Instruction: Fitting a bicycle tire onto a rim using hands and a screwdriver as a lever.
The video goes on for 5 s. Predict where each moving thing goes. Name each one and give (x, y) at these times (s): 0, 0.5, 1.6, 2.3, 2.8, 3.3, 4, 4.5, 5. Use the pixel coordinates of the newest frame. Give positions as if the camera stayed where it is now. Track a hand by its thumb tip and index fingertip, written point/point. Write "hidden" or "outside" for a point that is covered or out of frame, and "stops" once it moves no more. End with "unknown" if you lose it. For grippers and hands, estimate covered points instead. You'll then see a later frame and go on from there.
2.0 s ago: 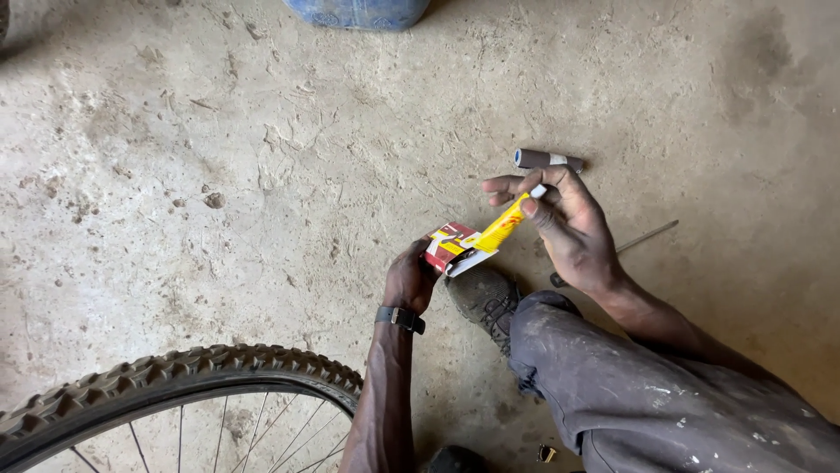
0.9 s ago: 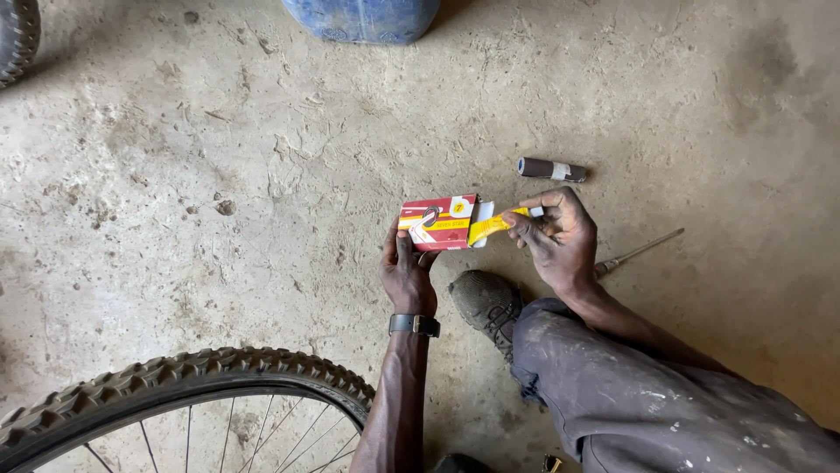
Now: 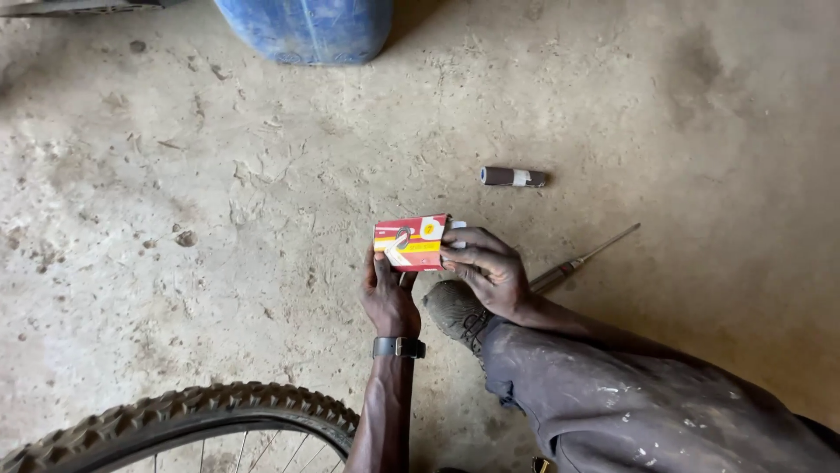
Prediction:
bicycle front wheel with knobby black tire: (197, 444) (197, 444) (197, 444) (197, 444) (197, 444) (197, 444) outside outside outside
left hand: (376, 254)/(373, 243) (378, 253)/(372, 243) (169, 180)/(180, 97) outside outside outside outside outside outside
right hand: (446, 266)/(440, 254) (507, 196)/(508, 164) unknown

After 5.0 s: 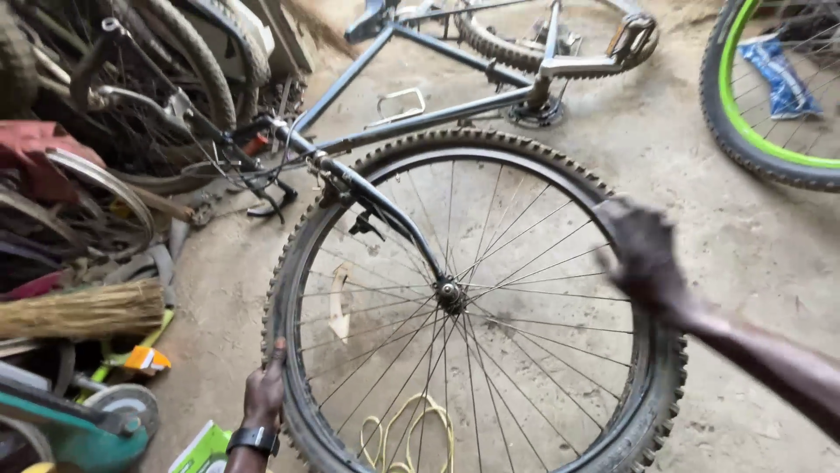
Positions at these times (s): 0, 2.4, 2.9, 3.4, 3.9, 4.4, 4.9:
bicycle front wheel with knobby black tire: (450, 296) hidden (493, 273) (456, 272) (460, 267) (467, 266) (452, 257)

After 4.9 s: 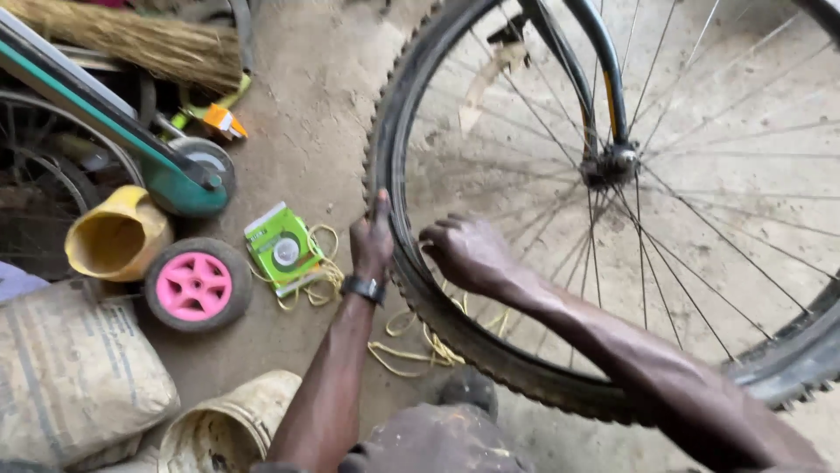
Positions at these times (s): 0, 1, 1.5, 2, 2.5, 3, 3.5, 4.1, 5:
bicycle front wheel with knobby black tire: (613, 166) (579, 187) (551, 204) (575, 205) (559, 210) (572, 207) (581, 205) (605, 210) (604, 204)
left hand: (380, 191)/(389, 227) (409, 279)/(411, 290) (394, 289)/(406, 302) (401, 283)/(410, 297) (380, 253)/(388, 265) (440, 298)/(413, 296) (439, 294)/(416, 300) (401, 246)/(412, 270) (400, 249)/(419, 267)
right hand: (430, 246)/(430, 241) (433, 289)/(425, 270) (416, 282)/(409, 274) (504, 356)/(501, 355) (529, 385)/(526, 368) (527, 388)/(528, 369) (420, 244)/(422, 228) (409, 238)/(418, 245) (402, 243)/(424, 244)

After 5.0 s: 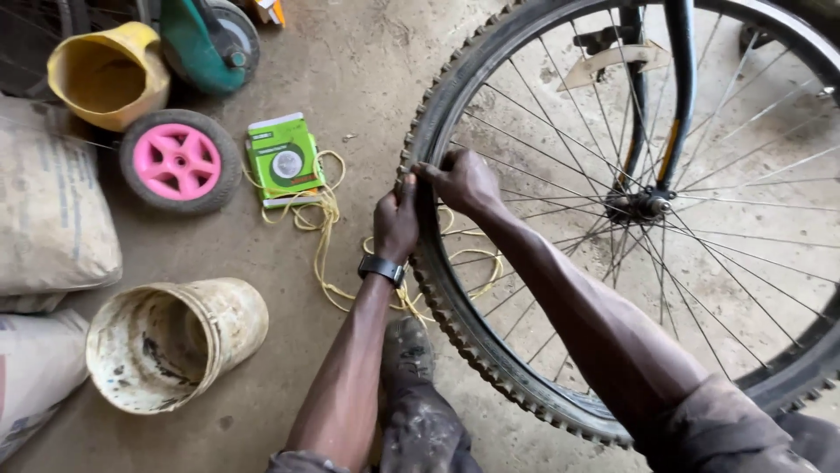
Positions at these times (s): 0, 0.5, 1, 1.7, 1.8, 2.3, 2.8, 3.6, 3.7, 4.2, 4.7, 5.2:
bicycle front wheel with knobby black tire: (642, 205) (649, 206) (651, 198) (655, 207) (656, 198) (654, 206) (662, 212) (648, 223) (656, 235) (660, 211) (650, 196) (654, 206)
left hand: (413, 177)/(423, 203) (418, 177)/(423, 206) (420, 175)/(425, 213) (420, 178)/(424, 216) (432, 177)/(428, 214) (433, 174)/(425, 208) (421, 189)/(430, 216) (436, 193)/(433, 219) (442, 196)/(443, 217) (446, 202)/(450, 214) (439, 179)/(426, 193) (431, 160)/(438, 190)
right hand: (418, 171)/(438, 181) (450, 250)/(451, 218) (457, 225)/(441, 218) (460, 221)/(453, 212) (450, 213)/(441, 207) (507, 187)/(503, 189) (394, 157)/(432, 148) (491, 317)/(478, 294) (506, 345)/(494, 324) (604, 413)/(593, 377) (592, 432)/(593, 377) (605, 444)/(597, 390)

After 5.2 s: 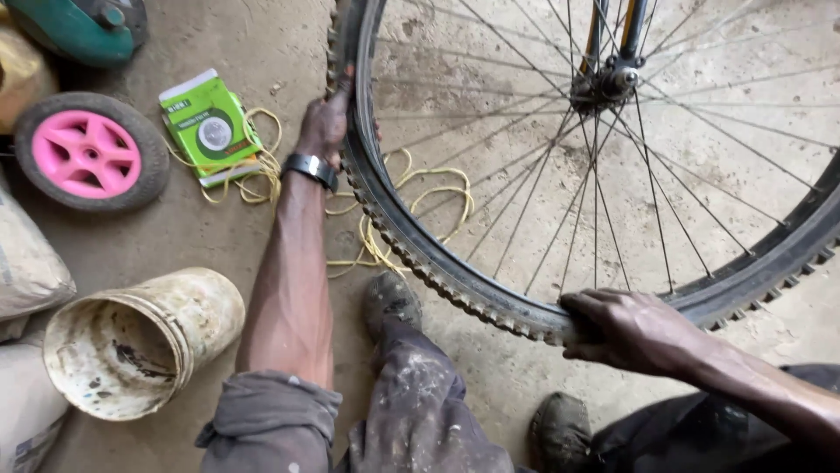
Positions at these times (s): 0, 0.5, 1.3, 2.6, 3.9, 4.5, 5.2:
brown-handled screwdriver: hidden hidden hidden hidden (752, 402) (766, 370) (775, 338)
bicycle front wheel with knobby black tire: (608, 87) (614, 74) (550, 76) (779, 118) (639, 98) (665, 112) (651, 109)
left hand: (341, 67)/(363, 106) (354, 54)/(354, 94) (367, 102)/(342, 137) (663, 102)/(645, 97) (471, 197)/(437, 186) (467, 213)/(440, 199) (534, 156)/(496, 152)
right hand: (567, 352)/(559, 301) (581, 344)/(568, 293) (782, 395)/(713, 304) outside (692, 331)/(706, 288) (760, 322)/(759, 329) (743, 308)/(750, 322)

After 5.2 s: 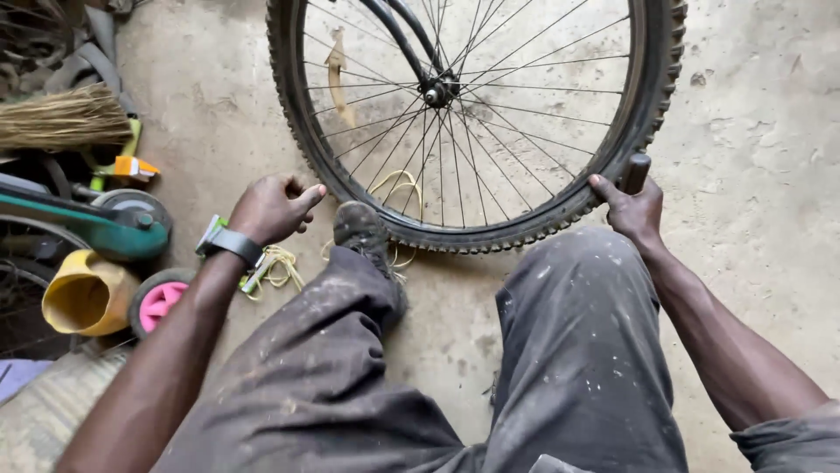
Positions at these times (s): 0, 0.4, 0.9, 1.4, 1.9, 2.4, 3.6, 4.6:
brown-handled screwdriver: (634, 181) (607, 198) (635, 217) (592, 249) (590, 243) (588, 243) (589, 233) (574, 242)
bicycle front wheel with knobby black tire: (440, 91) (401, 135) (425, 139) (434, 123) (428, 129) (424, 135) (430, 116) (422, 128)
left hand: (323, 193)/(308, 204) (475, 212)/(456, 203) (548, 246)/(532, 240) (551, 236)/(522, 225) (549, 232)/(533, 223) (549, 234)/(539, 236) (542, 250)/(536, 229) (527, 242)/(518, 224)
right hand: (595, 176)/(610, 182) (575, 209)/(584, 204) (593, 191)/(612, 190) (571, 218)/(583, 223) (567, 230)/(578, 224) (567, 228)/(575, 223) (562, 219)/(575, 218) (554, 218)/(569, 221)

